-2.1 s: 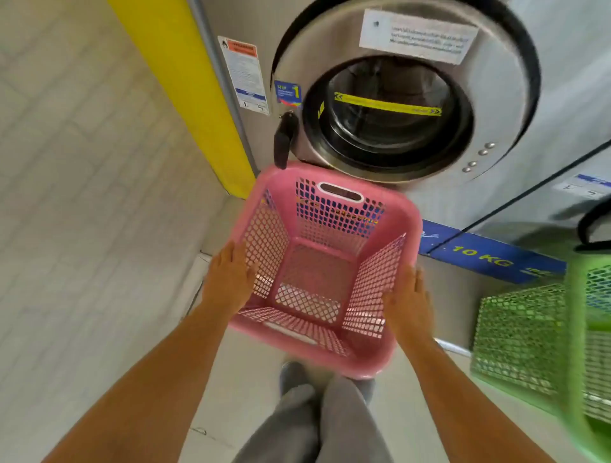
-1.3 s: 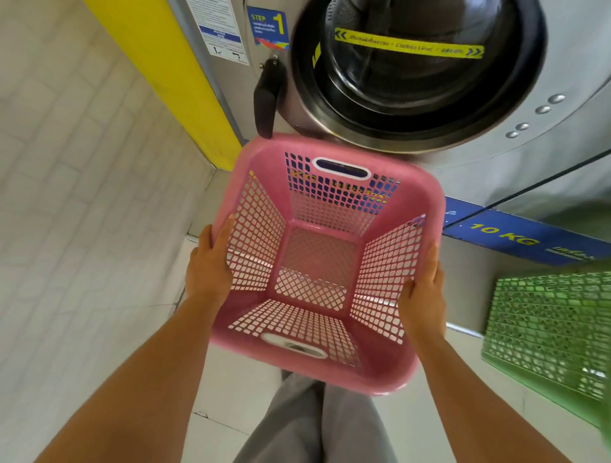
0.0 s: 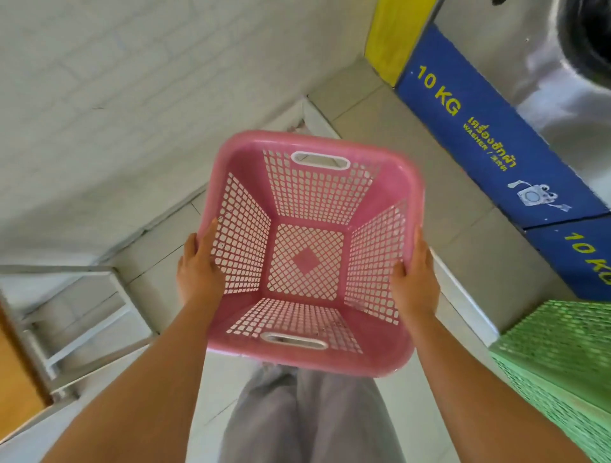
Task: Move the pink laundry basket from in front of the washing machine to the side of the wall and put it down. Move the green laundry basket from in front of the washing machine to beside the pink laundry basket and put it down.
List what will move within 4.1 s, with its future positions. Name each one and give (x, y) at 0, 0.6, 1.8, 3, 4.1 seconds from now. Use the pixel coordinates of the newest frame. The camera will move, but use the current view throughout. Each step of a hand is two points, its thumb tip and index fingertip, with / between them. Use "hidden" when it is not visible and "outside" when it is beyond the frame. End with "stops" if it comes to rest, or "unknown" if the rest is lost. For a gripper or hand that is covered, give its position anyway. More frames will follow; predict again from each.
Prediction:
pink laundry basket: (310, 253) (267, 269) (213, 240) stops
green laundry basket: (563, 368) (563, 368) (563, 368) (596, 369) (513, 416)
left hand: (206, 265)/(210, 224) (161, 293)/(159, 257) (408, 406)/(392, 368) outside (481, 444)/(513, 402)
right hand: (395, 260)/(419, 226) (316, 270)/(326, 238) outside outside outside

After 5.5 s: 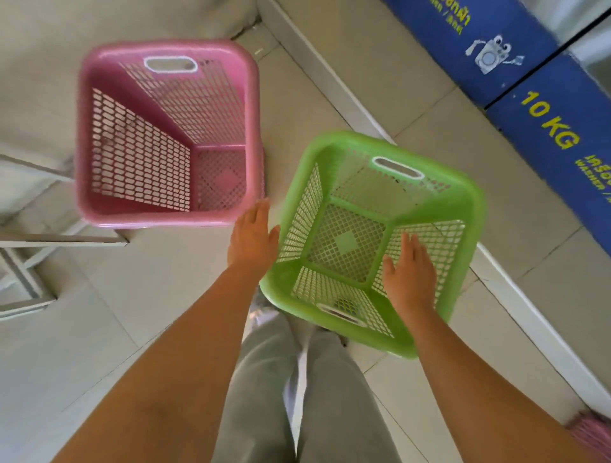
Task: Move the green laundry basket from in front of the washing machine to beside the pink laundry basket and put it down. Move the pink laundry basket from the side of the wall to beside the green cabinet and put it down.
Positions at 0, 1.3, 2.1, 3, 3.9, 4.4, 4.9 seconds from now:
pink laundry basket: (174, 138) (220, 172) (140, 288) outside outside outside outside
left hand: (275, 227)/(265, 202) (67, 181)/(57, 140) outside outside outside outside outside
right hand: (388, 256)/(409, 231) (235, 161)/(244, 122) (120, 326)/(76, 268) outside outside outside outside

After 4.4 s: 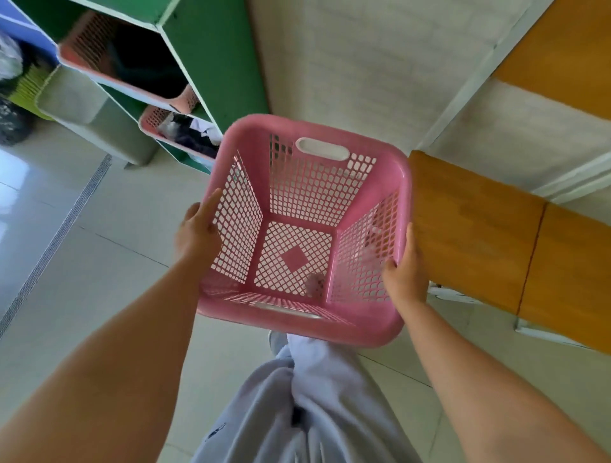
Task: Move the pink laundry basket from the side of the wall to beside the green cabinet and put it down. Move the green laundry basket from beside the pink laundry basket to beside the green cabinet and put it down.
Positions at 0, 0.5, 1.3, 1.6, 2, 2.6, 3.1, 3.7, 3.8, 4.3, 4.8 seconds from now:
pink laundry basket: (304, 234) (306, 185) (310, 172) (309, 171) (313, 190) stops
left hand: (209, 225)/(220, 191) (227, 168)/(241, 139) (243, 170)/(260, 137) (257, 167)/(260, 146) (284, 165)/(287, 152) (471, 296)/(476, 275) outside outside outside outside outside
right hand: (387, 256)/(414, 222) (371, 204)/(392, 177) (358, 202)/(376, 181) (353, 200)/(373, 182) (366, 234)/(390, 224) (528, 460)/(558, 462) outside outside outside outside outside

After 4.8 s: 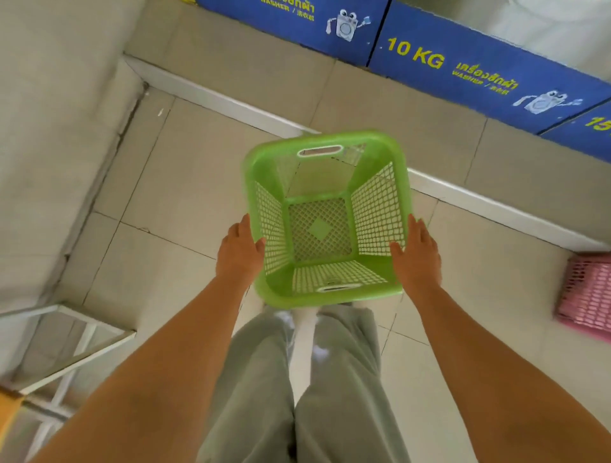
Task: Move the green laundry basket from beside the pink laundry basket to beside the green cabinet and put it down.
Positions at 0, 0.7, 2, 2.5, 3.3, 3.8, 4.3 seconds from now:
green laundry basket: (327, 221) (327, 222) outside outside outside outside outside
left hand: (260, 237)/(242, 213) (258, 241)/(255, 210) outside outside outside unknown
right hand: (395, 241)/(415, 216) (398, 222)/(395, 190) outside outside outside outside outside

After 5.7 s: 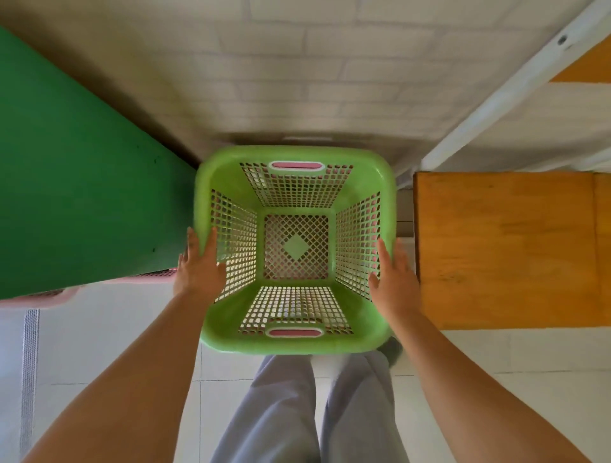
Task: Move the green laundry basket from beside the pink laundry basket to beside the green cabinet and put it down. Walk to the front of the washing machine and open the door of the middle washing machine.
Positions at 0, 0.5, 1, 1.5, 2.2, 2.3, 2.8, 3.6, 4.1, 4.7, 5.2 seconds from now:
green laundry basket: (296, 248) (325, 261) (325, 261) hidden hidden hidden hidden hidden hidden hidden hidden
left hand: (221, 263)/(214, 227) (355, 292)/(343, 247) outside outside outside outside outside outside outside outside outside
right hand: (373, 275)/(383, 238) (508, 355)/(529, 318) outside outside outside outside outside outside outside outside outside

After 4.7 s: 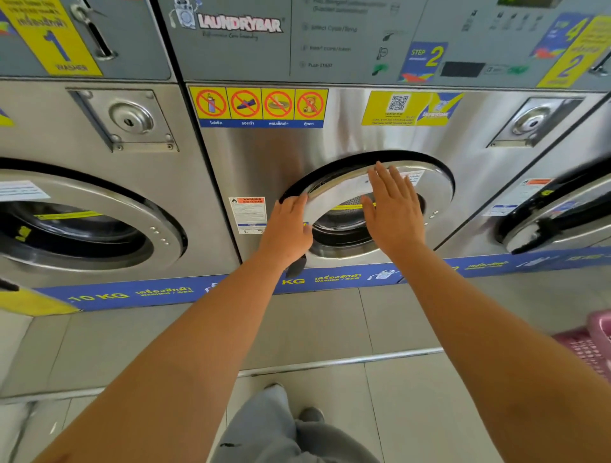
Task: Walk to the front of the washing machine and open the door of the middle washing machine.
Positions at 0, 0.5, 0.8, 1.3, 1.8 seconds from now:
round steel washing machine door: (368, 208) (386, 250) (415, 277) (455, 289) (480, 275)
left hand: (307, 223)/(303, 194) (355, 304)/(361, 276) (400, 292)/(408, 258) (520, 275)/(536, 240) (570, 277)/(579, 236)
right hand: (367, 197)/(375, 170) (398, 243)/(418, 216) (449, 275)/(475, 246) (542, 306)/(555, 280) (583, 302)/outside

